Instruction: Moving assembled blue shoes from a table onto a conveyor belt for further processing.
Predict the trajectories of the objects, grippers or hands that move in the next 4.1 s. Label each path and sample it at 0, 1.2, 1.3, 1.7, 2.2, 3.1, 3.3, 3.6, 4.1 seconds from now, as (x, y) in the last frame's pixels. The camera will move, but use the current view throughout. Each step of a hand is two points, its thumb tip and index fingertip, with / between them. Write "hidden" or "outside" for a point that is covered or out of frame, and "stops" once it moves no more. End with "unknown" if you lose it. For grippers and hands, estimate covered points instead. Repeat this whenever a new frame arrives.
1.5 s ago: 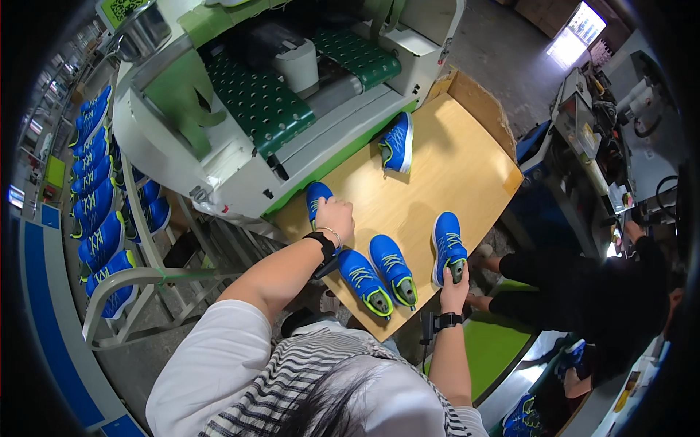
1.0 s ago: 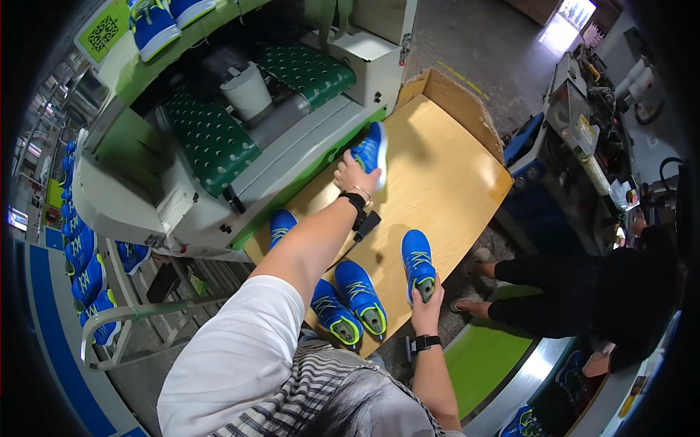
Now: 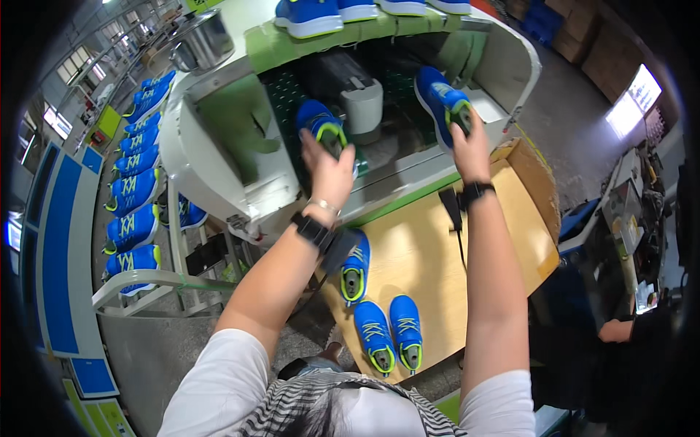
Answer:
blue sneaker with green trim: (322, 126) (278, 96) stops
blue sneaker with green trim: (442, 104) (372, 103) stops
blue sneaker with green trim: hidden (408, 247) (408, 247) (409, 250) (428, 262) (387, 264) stops
left hand: (347, 147)/(304, 132) (382, 261)/(384, 244) (381, 263)/(385, 252) (402, 263)/(388, 227) (423, 269)/(418, 240) (400, 263)/(402, 241) stops
right hand: (453, 129)/(472, 111) (417, 336)/(425, 330) stops

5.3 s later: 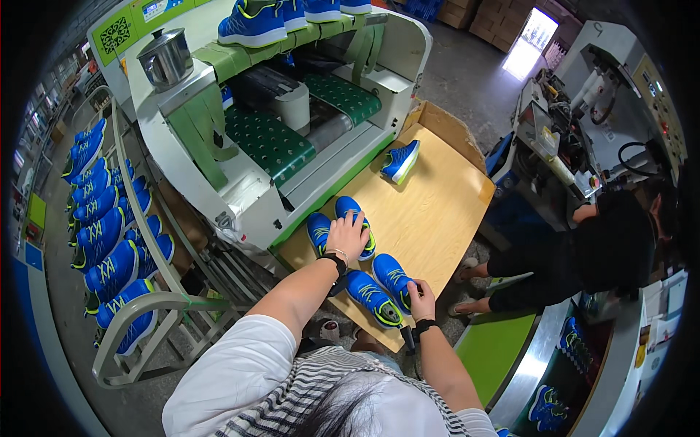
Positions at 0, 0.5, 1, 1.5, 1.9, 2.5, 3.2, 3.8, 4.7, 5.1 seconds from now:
blue sneaker with green trim: (400, 162) (400, 162) (400, 162) (400, 162) (400, 162) (400, 162) (401, 164) (454, 213) (415, 270) (401, 266)
blue sneaker with green trim: hidden hidden hidden (377, 197) (377, 197) (397, 174) (418, 214) (452, 234) stops
left hand: (367, 230)/(360, 212) (367, 230)/(360, 213) (366, 231)/(360, 213) (366, 230)/(359, 213) (365, 230)/(358, 212) (381, 209)/(371, 174) (391, 240)/(393, 245) (407, 205)/(419, 207) (383, 289)/(384, 250) (367, 271)/(369, 250)
right hand: (409, 283)/(411, 283) (409, 283)/(411, 283) (409, 283)/(411, 283) (410, 283)/(412, 283) (410, 284)/(412, 283) (404, 289)/(408, 287) (406, 186)/(413, 179) (467, 246)/(469, 223) (435, 305)/(444, 258) (438, 265)/(448, 249)

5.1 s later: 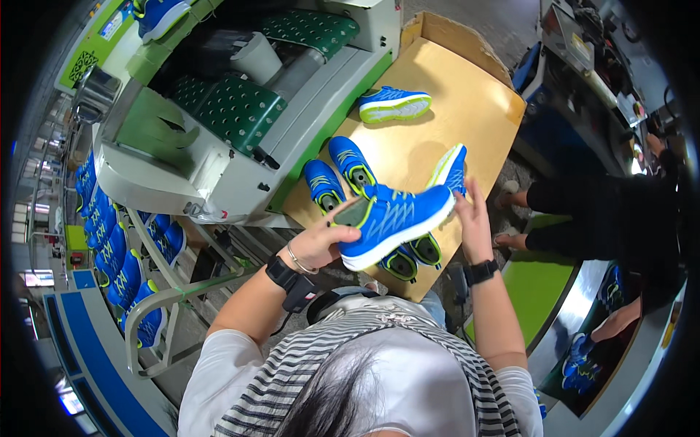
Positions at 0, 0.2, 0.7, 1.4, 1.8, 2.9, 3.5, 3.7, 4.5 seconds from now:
blue sneaker with green trim: (423, 247) (423, 247) (423, 247) (423, 247) (423, 247) (353, 33) (260, 15) stops
blue sneaker with green trim: (394, 223) (317, 124) (192, 80) stops
blue sneaker with green trim: (450, 172) (446, 179) (421, 73) (229, 19) stops
blue sneaker with green trim: (394, 105) (394, 105) (394, 105) (390, 105) (394, 208) (246, 105) (198, 82) stops
blue sneaker with green trim: hidden hidden hidden hidden hidden (398, 105) (398, 105) (427, 112) (432, 221)
left hand: (353, 231)/(363, 199) (307, 154)/(290, 129) (296, 121)/(243, 114) (315, 251)/(301, 228) (352, 199)/(354, 180) (287, 102)/(229, 100) (315, 135)/(276, 110) (364, 186)/(344, 158) (367, 182)/(349, 159)
right hand: (456, 208)/(470, 185) (446, 192)/(460, 194) (441, 112)/(470, 94) (411, 126)/(417, 100) (428, 225)/(426, 183) (389, 44)/(395, 23) (368, 111)/(381, 85) (416, 117)/(439, 99) (432, 248)/(445, 214)

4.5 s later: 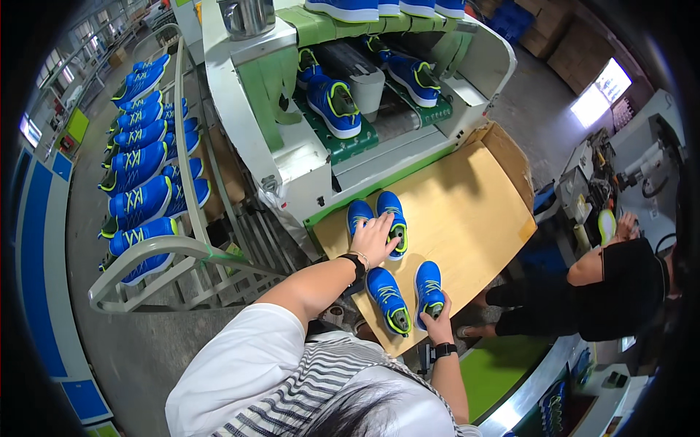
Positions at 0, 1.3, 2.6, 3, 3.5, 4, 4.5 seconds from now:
blue sneaker with green trim: (430, 293) (428, 294) (430, 291) (431, 295) (459, 110) (415, 73) (415, 73)
blue sneaker with green trim: hidden (452, 247) (465, 256) (466, 266) (351, 108) (348, 93) (348, 93)
blue sneaker with green trim: hidden hidden hidden hidden (509, 194) (509, 194) (469, 182)
left hand: (397, 239)/(391, 214) (397, 238)/(391, 213) (450, 262)/(441, 236) (454, 269)/(453, 252) (357, 117)/(314, 109) (388, 241)/(384, 213) (388, 232)/(382, 219)
right hand: (422, 316)/(442, 292) (423, 316)/(443, 294) (414, 316)/(435, 298) (413, 317)/(443, 297) (448, 142)/(473, 117) (423, 184)/(431, 167) (463, 178)/(482, 183)

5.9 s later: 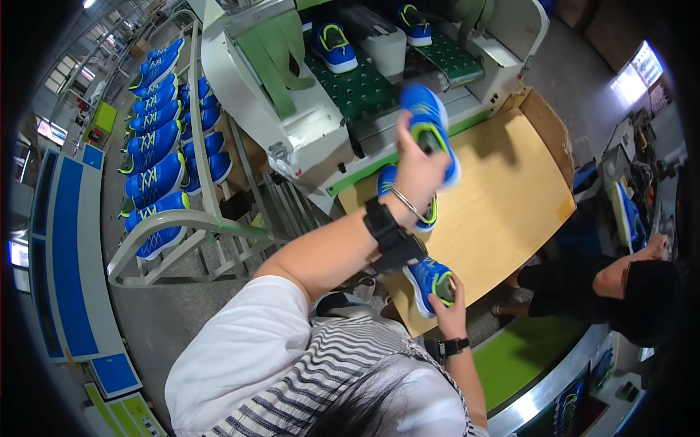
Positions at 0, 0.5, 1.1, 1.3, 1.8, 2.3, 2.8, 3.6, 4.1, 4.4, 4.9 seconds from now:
blue sneaker with green trim: (430, 131) (369, 80) (352, 64) stops
blue sneaker with green trim: (431, 284) (474, 38) (456, 42) stops
blue sneaker with green trim: hidden (493, 135) (497, 154) (500, 170) (441, 204) (440, 232) stops
left hand: (443, 156)/(408, 117) (379, 76)/(331, 65) (422, 218)/(416, 187) (423, 216)/(417, 186) (421, 218)/(417, 190) (412, 217)/(412, 194) (415, 212)/(414, 191) (414, 210)/(412, 190) (414, 214)/(414, 193) (413, 222)/(415, 201) (417, 233)/(418, 209)
right hand: (429, 298)/(450, 272) (462, 77)/(487, 55) (470, 160)/(506, 157) (488, 174)/(511, 174) (426, 223)/(452, 206) (400, 323)/(427, 295) (399, 312)/(426, 292) (399, 313)/(427, 291) (398, 314)/(425, 293) (410, 319)/(428, 302) (464, 229)/(475, 213)

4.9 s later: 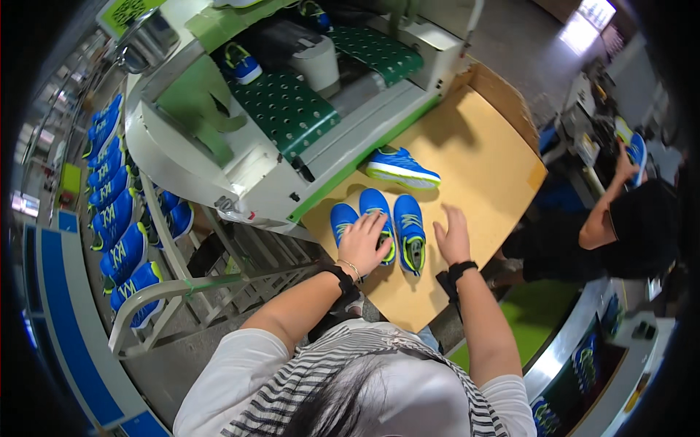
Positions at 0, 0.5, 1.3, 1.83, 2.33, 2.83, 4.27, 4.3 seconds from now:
blue sneaker with green trim: (402, 168) (424, 180) (443, 243) (438, 246) stops
blue sneaker with green trim: hidden hidden hidden (448, 130) (451, 123) (424, 143) (398, 167) (398, 167)
left hand: (388, 239)/(383, 215) (389, 241)/(384, 216) (389, 233)/(384, 210) (391, 227)/(383, 214) (426, 136)/(424, 113) (410, 144)/(406, 146) (397, 222)/(388, 206) (397, 222)/(387, 206)
right hand: (436, 224)/(444, 205) (446, 205)/(451, 186) (439, 242)/(450, 229) (426, 261)/(450, 239) (405, 262)/(429, 237) (404, 262)/(426, 235) (427, 258)/(454, 236) (427, 258)/(454, 236)

